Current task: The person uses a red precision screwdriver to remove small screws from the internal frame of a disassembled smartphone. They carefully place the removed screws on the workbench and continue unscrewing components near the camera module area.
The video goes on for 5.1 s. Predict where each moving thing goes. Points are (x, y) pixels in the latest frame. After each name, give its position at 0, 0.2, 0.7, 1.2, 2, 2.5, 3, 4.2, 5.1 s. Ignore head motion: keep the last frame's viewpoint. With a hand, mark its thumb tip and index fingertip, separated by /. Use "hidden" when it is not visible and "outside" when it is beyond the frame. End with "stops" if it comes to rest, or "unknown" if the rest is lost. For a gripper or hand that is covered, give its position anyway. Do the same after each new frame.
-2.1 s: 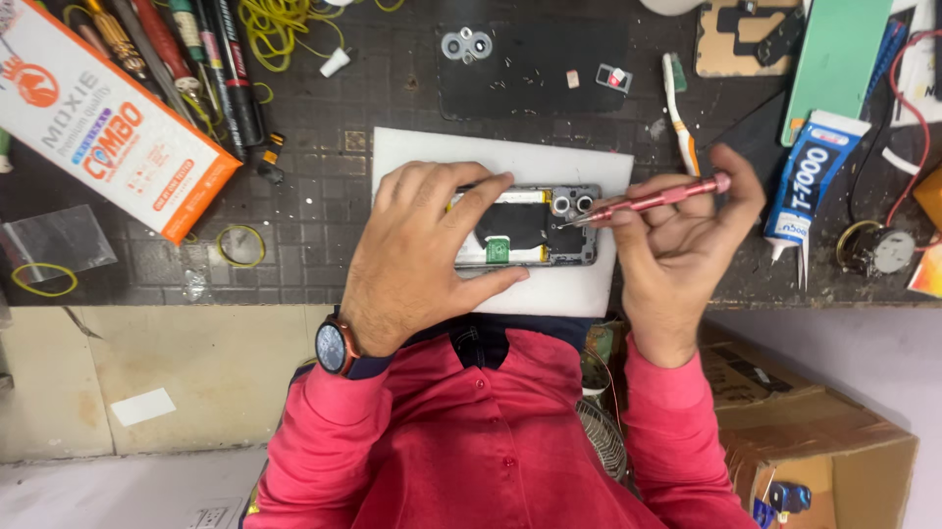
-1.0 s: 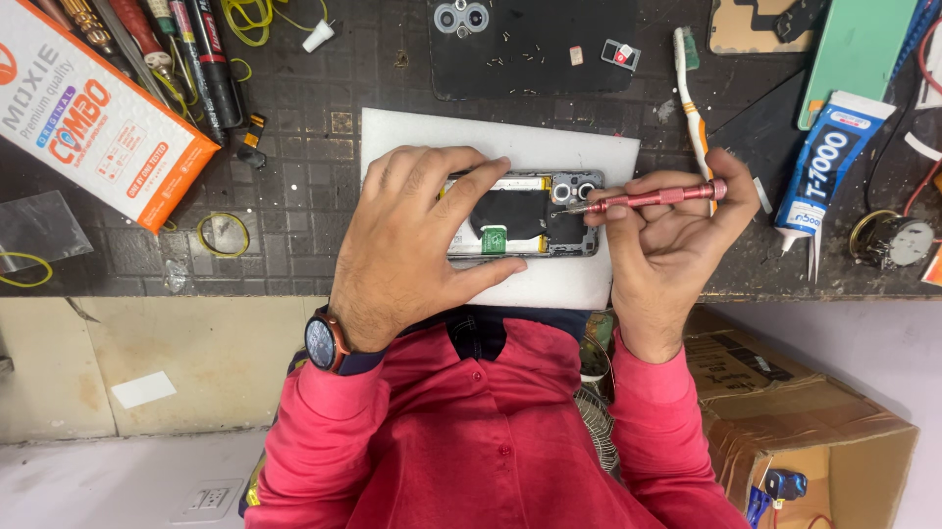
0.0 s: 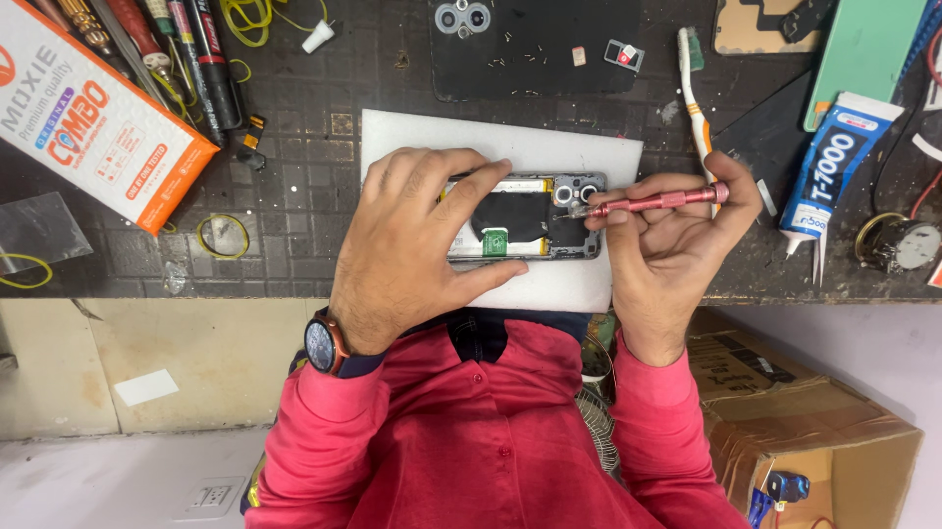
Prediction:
red precision screwdriver: (648, 203) (648, 203) (649, 203) (649, 204) (624, 243) (617, 208) (604, 231) (615, 222) (606, 224)
right hand: (621, 202)/(707, 164) (620, 202)/(707, 164) (623, 202)/(707, 164) (617, 204)/(709, 167) (580, 235)/(645, 207) (573, 219)/(645, 162) (594, 234)/(619, 215) (607, 245)/(659, 192) (598, 232)/(661, 227)

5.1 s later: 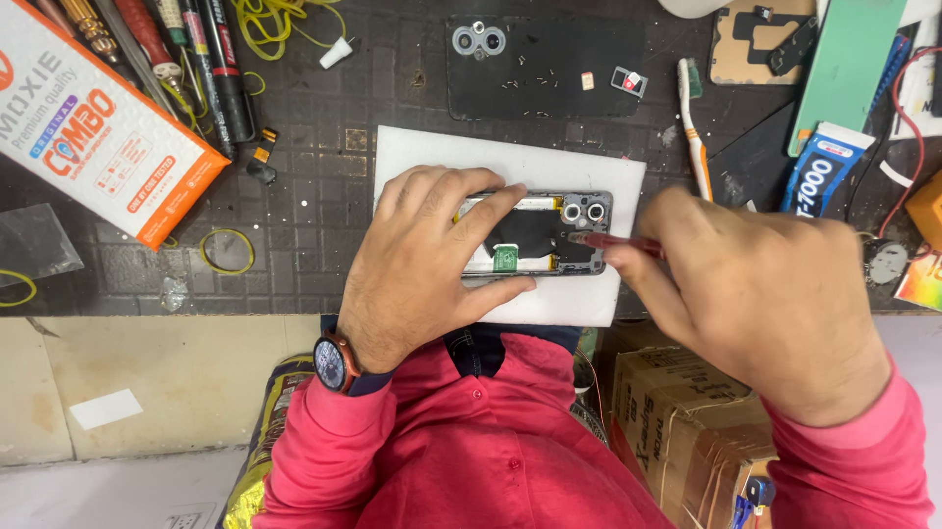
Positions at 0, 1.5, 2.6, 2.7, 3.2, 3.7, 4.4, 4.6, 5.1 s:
red precision screwdriver: (627, 244) (697, 212) (735, 222) (744, 188) (674, 115) (750, 157) (715, 234) (715, 235) (719, 247)
left hand: (528, 285)/(520, 187) (624, 244)/(628, 203) (577, 149)/(565, 134) (550, 120)/(534, 109) (530, 92)/(523, 74) (574, 119)/(579, 90) (591, 137)/(595, 118) (591, 137)/(596, 114) (592, 155)/(598, 129)
right hand: (618, 251)/(680, 247) (652, 209)/(759, 174) (687, 210)/(821, 186) (694, 187)/(811, 155) (657, 116)/(717, 113) (720, 158)/(836, 115) (691, 234)/(778, 205) (687, 232)/(780, 206) (682, 241)/(781, 234)

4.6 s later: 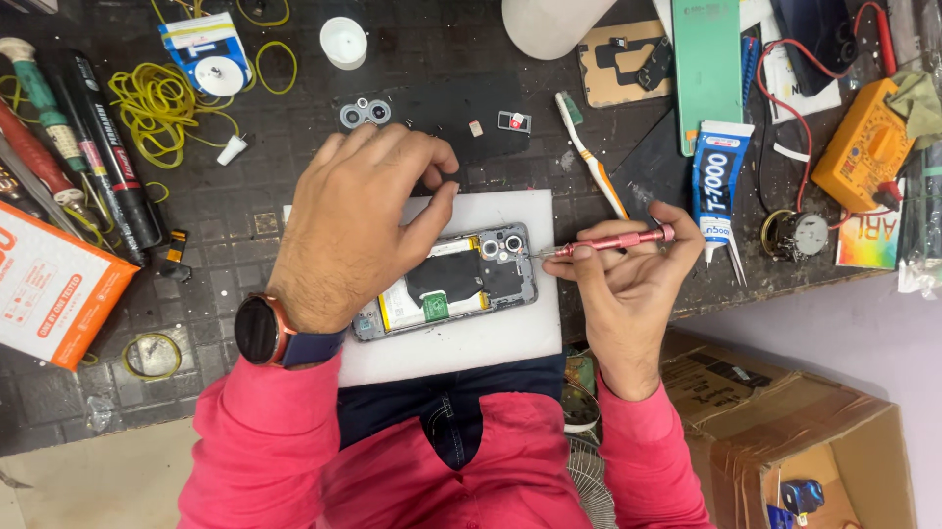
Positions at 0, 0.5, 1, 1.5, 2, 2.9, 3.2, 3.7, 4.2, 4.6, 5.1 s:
red precision screwdriver: (608, 242) (611, 253) (563, 261) (569, 257) (563, 260) (573, 259) (575, 245) (609, 218) (589, 231) (588, 230) (609, 219)
left hand: (447, 189)/(442, 170) (454, 203)/(449, 182) (465, 218)/(455, 198) (461, 228)/(457, 207) (466, 233)/(462, 212) (463, 230)/(460, 212) (464, 230)/(461, 212) (489, 259)/(478, 230) (494, 269)/(482, 259) (499, 277)/(490, 263) (472, 245)/(442, 213)
right hand: (583, 246)/(652, 203) (581, 255)/(656, 228) (559, 267)/(573, 240) (561, 272)/(589, 247) (582, 273)/(640, 254) (563, 271)/(601, 241) (580, 269)/(599, 212) (615, 217)/(652, 191) (591, 227)/(625, 199) (594, 225)/(624, 198) (620, 211)/(650, 181)

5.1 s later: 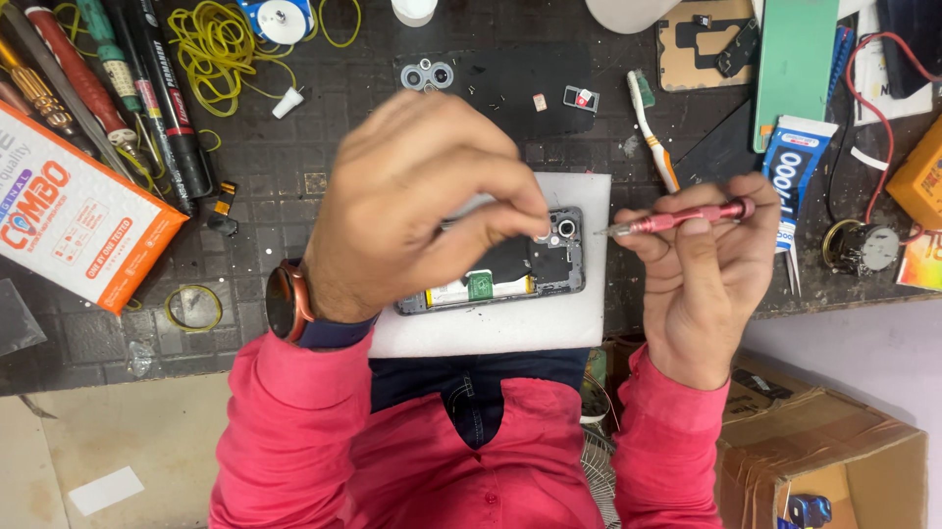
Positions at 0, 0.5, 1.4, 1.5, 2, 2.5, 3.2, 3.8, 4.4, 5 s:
red precision screwdriver: (677, 219) (679, 147) (671, 161) (669, 145) (588, 120) (650, 114) (653, 190) stops
left hand: (546, 235)/(522, 197) (540, 198)/(519, 160) (518, 157)/(500, 151) (485, 151)/(470, 145) (393, 89)/(388, 132) (411, 84)/(392, 126) (411, 97)/(381, 72) (418, 97)/(390, 78) (421, 106)/(393, 81) (426, 107)/(398, 81)
right hand: (694, 212)/(729, 184) (649, 134)/(756, 110) (635, 154)/(737, 150) (636, 137)/(726, 140) (572, 120)/(624, 117) (635, 116)/(721, 80) (624, 199)/(706, 149) (620, 194)/(704, 155) stops

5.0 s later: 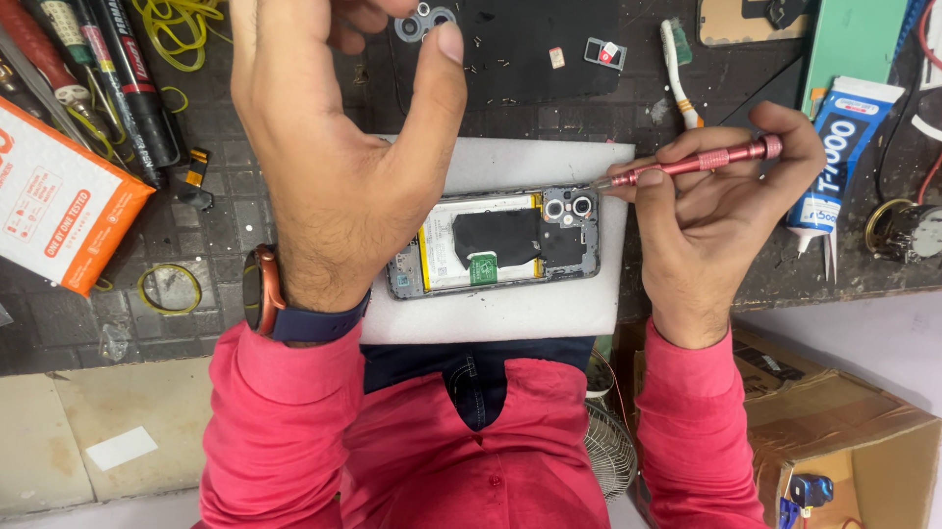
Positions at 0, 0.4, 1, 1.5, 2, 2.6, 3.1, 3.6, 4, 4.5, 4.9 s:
red precision screwdriver: (689, 163) (694, 176) (633, 206) (643, 200) (647, 181) (649, 188) (656, 178) (675, 151) (686, 83) (681, 88) (677, 92)
left hand: (425, 55)/(388, 20) (425, 57)/(389, 24) (425, 61)/(389, 28) (432, 47)/(382, 23) (445, 42)/(397, 35) (445, 49)/(408, 34) (451, 43)/(411, 37) (431, 65)/(415, 45) (453, 73)/(442, 65) (417, 51)/(408, 29) (429, 36)/(415, 27)
right hand: (653, 167)/(756, 124) (653, 176)/(768, 143) (611, 207)/(660, 178) (637, 224)/(672, 177) (633, 189)/(729, 172) (625, 206)/(728, 191) (645, 193)/(703, 156) (625, 170)/(707, 83) (640, 77)/(754, 37) (638, 85)/(746, 53) (635, 102)/(736, 61)

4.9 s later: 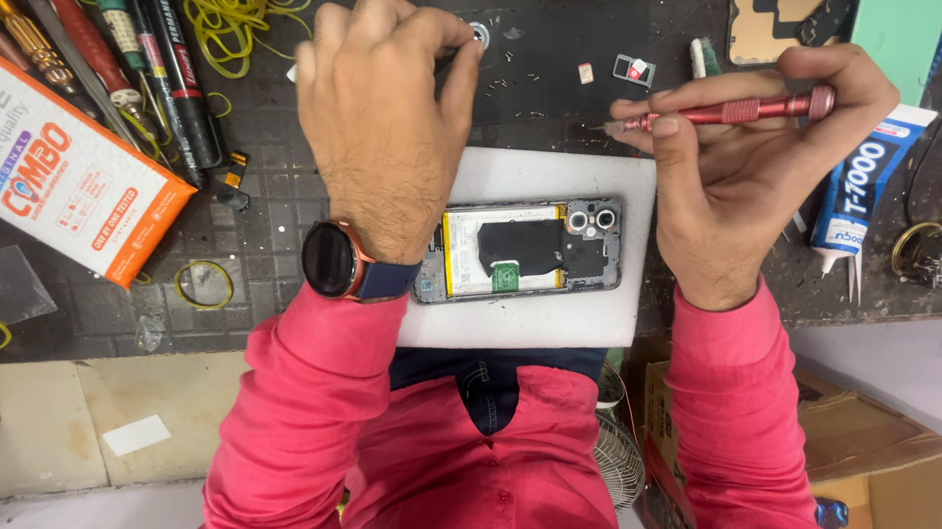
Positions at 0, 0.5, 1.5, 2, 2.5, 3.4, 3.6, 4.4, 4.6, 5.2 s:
red precision screwdriver: (714, 115) (745, 114) (745, 259) (719, 269) (714, 267) (729, 251) (721, 252) (711, 261) stops
left hand: (470, 47)/(457, 37) (442, 16)/(422, 16) (561, 174)/(568, 133) (562, 182)/(566, 145) (566, 183)/(575, 140) (560, 140)/(568, 139) (552, 134)/(563, 134) stops
right hand: (670, 121)/(778, 88) (697, 111)/(824, 87) (642, 223)/(761, 205) (692, 294)/(715, 232) (644, 236)/(718, 220) (677, 255)/(829, 212) (667, 262)/(814, 217) (653, 271)/(794, 220) (654, 273)/(795, 220) (655, 267)/(784, 225)

